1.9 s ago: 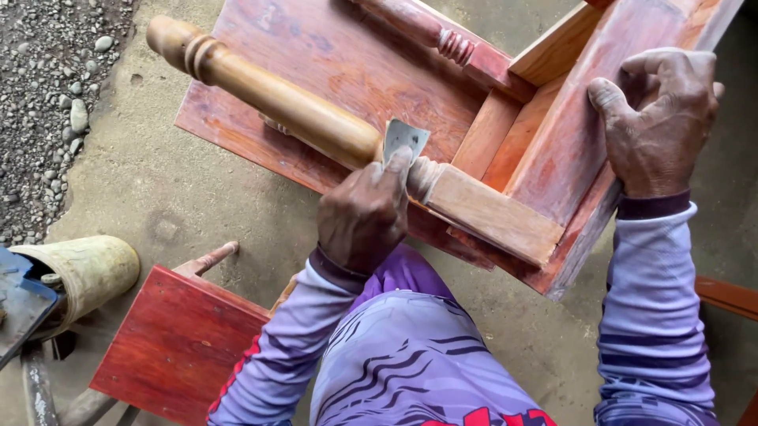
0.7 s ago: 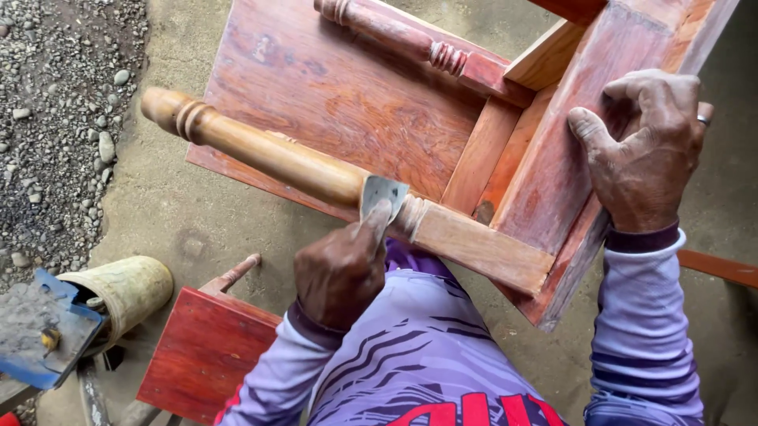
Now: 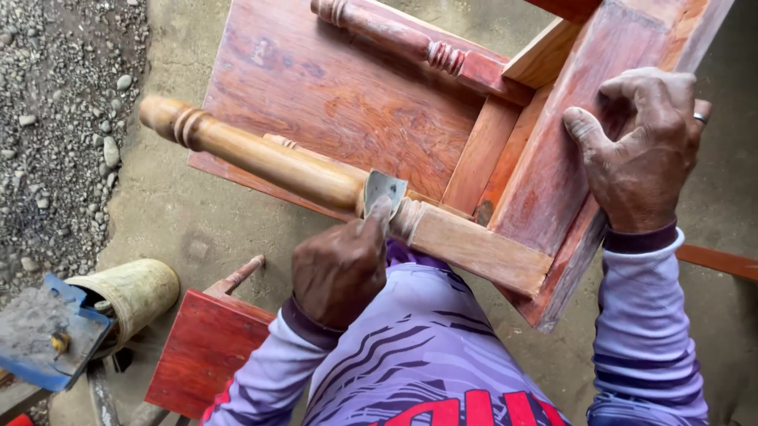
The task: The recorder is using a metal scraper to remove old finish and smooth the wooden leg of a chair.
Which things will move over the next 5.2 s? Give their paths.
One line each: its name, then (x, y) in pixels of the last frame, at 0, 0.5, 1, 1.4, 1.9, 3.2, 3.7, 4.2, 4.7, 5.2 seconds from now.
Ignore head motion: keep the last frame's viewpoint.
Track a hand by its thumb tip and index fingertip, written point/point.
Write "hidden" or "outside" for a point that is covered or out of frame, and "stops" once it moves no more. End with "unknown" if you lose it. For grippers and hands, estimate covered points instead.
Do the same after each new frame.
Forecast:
small gray scraper sheet: (383, 193) (391, 167) hidden hidden hidden (393, 179) hidden hidden hidden hidden
left hand: (380, 226)/(384, 206) (391, 204)/(375, 203) (381, 196)/(375, 191) (384, 185)/(377, 181) (396, 181)/(390, 179) (398, 232)/(374, 231) (394, 188)/(382, 188) (400, 188)/(382, 192) (400, 192)/(379, 203) (400, 207)/(377, 203)
right hand: (583, 130)/(611, 113) (579, 136)/(606, 120) (583, 133)/(605, 122) (584, 133)/(605, 119) (586, 133)/(608, 120) (575, 143)/(602, 128) (572, 141)/(598, 130) (578, 139)/(603, 124) (566, 166)/(580, 150) (569, 179)/(579, 180)

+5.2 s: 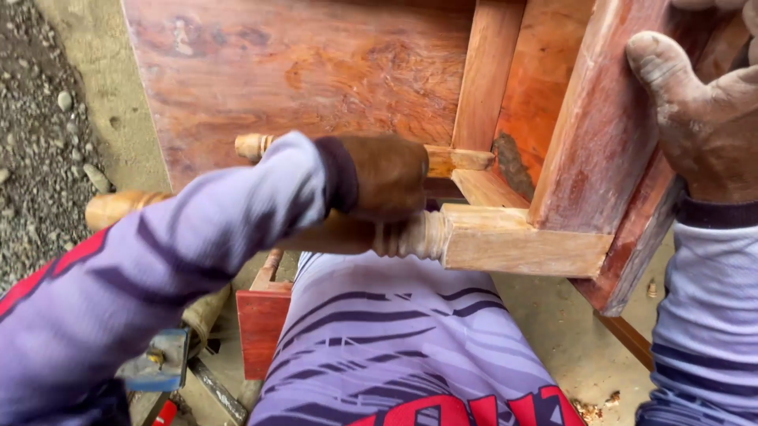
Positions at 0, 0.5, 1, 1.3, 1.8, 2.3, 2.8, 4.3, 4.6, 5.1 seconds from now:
left hand: (427, 204)/(398, 198) (417, 211)/(396, 204) (404, 213)/(395, 207) (404, 213)/(386, 211) (404, 219)/(377, 224) (411, 221)/(389, 214) (415, 212)/(394, 220) (410, 296)/(410, 311) (407, 292)/(413, 308) (405, 290)/(413, 304)
right hand: (664, 61)/(681, 49) (661, 85)/(705, 33) (662, 85)/(701, 38) (669, 73)/(690, 52) (673, 80)/(720, 48) (628, 78)/(669, 46) (664, 81)/(695, 50) (469, 286)/(478, 255) (448, 267)/(475, 262) (434, 280)/(463, 272)

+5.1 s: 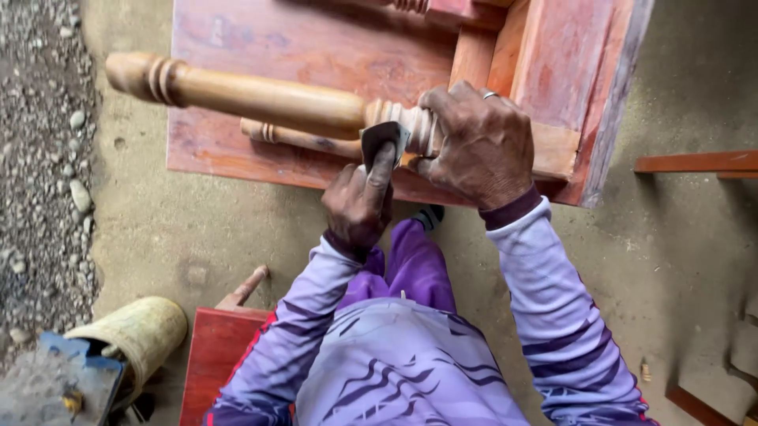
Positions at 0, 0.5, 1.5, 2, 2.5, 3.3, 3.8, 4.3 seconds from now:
small gray scraper sheet: (383, 141) (381, 122) (391, 123) (364, 151) (373, 106) (384, 68) (387, 51) hidden
left hand: (382, 160)/(389, 130) (381, 148)/(388, 116) (393, 153)/(398, 123) (376, 189)/(372, 161) (385, 143)/(377, 108) (406, 108)/(391, 103) (406, 88)/(393, 99) (404, 71)/(390, 80)
right hand: (407, 141)/(430, 101) (407, 141)/(426, 95) (418, 122)/(427, 96) (415, 132)/(420, 87) (403, 143)/(414, 89) (401, 105)/(422, 71) (407, 103)/(419, 67) (415, 94)/(421, 67)

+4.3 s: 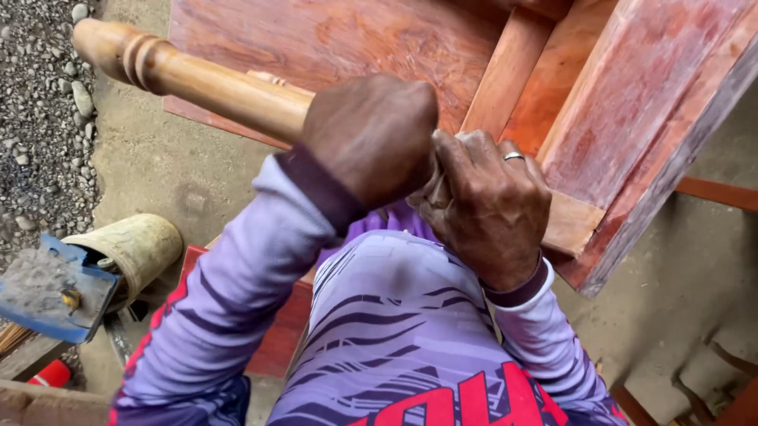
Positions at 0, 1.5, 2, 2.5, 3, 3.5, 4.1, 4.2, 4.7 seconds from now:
small gray scraper sheet: hidden hidden hidden hidden (380, 166) (382, 183) (338, 197) (344, 179) (363, 197)
left hand: (420, 142)/(403, 145) (413, 121)/(411, 115) (403, 120)/(400, 115) (423, 154)/(408, 155) (390, 212)/(378, 180) (377, 213)/(378, 192) (337, 228)/(348, 201) (342, 211)/(359, 193) (353, 211)/(374, 203)
right hand: (427, 168)/(441, 142) (406, 202)/(438, 143) (425, 182)/(450, 155) (411, 196)/(457, 164) (397, 207)/(432, 175) (405, 197)/(435, 174) (401, 199)/(425, 168) (396, 203)/(420, 169) (391, 200)/(408, 163)

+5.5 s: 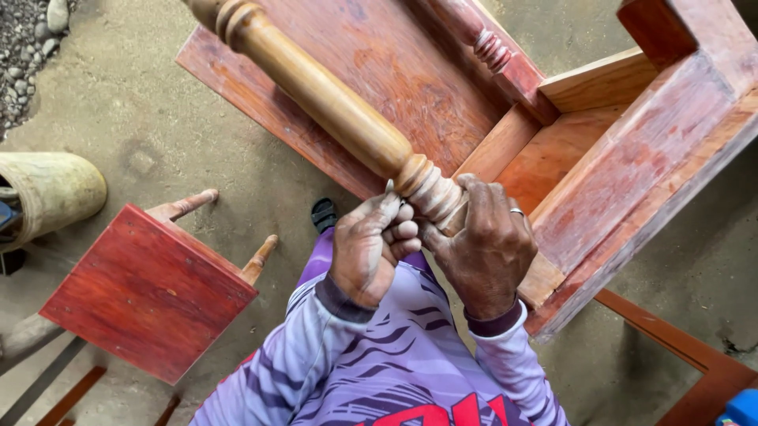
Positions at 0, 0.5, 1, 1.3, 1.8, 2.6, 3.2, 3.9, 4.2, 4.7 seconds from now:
small gray scraper sheet: (390, 189) (392, 189) (406, 200) (402, 197) (406, 200) (420, 178) (430, 162) (398, 198) (412, 212) (413, 196)
left hand: (387, 199)/(401, 201) (392, 199)/(405, 204) (397, 202)/(407, 206) (397, 202)/(407, 204) (398, 199)/(409, 203) (400, 201)/(413, 201) (395, 192)/(406, 201) (392, 206)/(413, 201) (397, 204)/(414, 207) (413, 206)/(425, 207)
right hand: (420, 216)/(465, 178) (435, 207)/(470, 171) (441, 202)/(469, 169) (444, 201)/(472, 166) (440, 206)/(470, 164) (438, 202)/(470, 173) (420, 215)/(463, 184) (416, 212)/(462, 177) (451, 206)/(478, 174) (460, 217)/(471, 160)

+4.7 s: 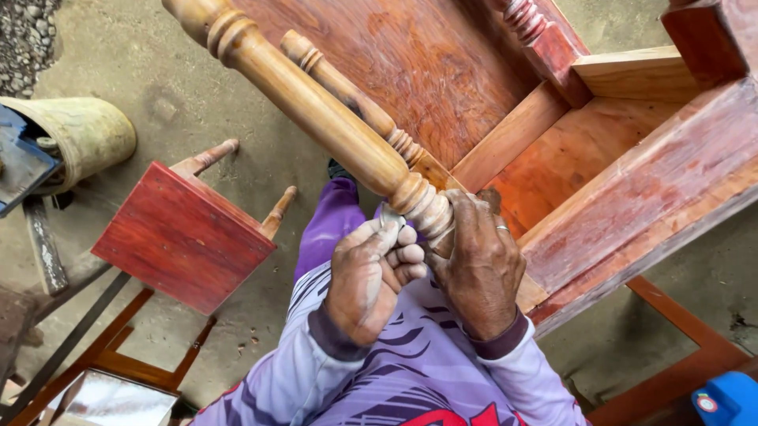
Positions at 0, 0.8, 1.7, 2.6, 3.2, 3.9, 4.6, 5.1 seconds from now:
small gray scraper sheet: (390, 215) (384, 211) hidden (425, 179) (436, 175) (425, 185) (422, 189) (340, 196)
left hand: (388, 226)/(401, 228) (387, 217)/(396, 225) (382, 202)/(390, 206) (387, 197)/(402, 211) (400, 176)/(410, 202) (410, 175)/(405, 193) (385, 171)/(390, 183) (326, 217)/(338, 216)
right hand: (434, 244)/(451, 192) (423, 246)/(449, 192) (416, 254)/(441, 201) (427, 236)/(456, 205) (432, 227)/(466, 200) (437, 221)/(466, 195) (437, 224)/(470, 199) (432, 238)/(473, 213)

